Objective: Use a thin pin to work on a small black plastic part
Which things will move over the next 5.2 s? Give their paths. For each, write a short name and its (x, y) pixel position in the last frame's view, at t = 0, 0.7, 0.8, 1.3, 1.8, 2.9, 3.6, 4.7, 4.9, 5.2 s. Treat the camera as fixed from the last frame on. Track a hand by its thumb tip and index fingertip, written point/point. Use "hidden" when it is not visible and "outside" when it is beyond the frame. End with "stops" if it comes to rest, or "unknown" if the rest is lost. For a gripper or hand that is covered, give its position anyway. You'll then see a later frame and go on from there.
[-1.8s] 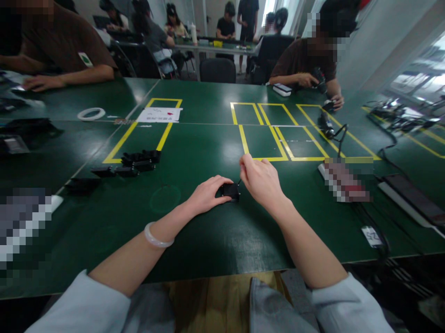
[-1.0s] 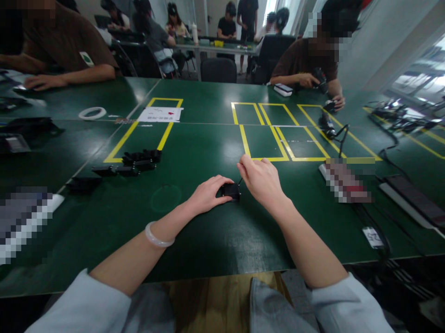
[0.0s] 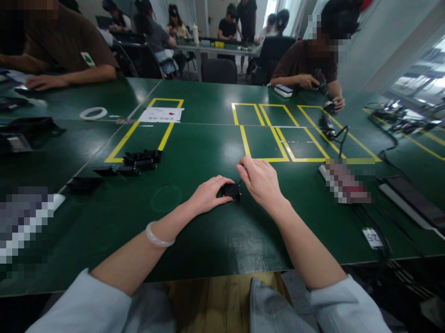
thin metal pin tool: (241, 179) (242, 177) (242, 177) (242, 178) (242, 177) (229, 179) (227, 179) (225, 180) (225, 180) hidden
right hand: (238, 166)/(242, 171) (242, 164)/(242, 165) (243, 163)/(242, 166) (244, 163)/(243, 165) (245, 163)/(243, 164) (227, 168)/(227, 170) (222, 167)/(228, 170) (223, 165)/(223, 166) stops

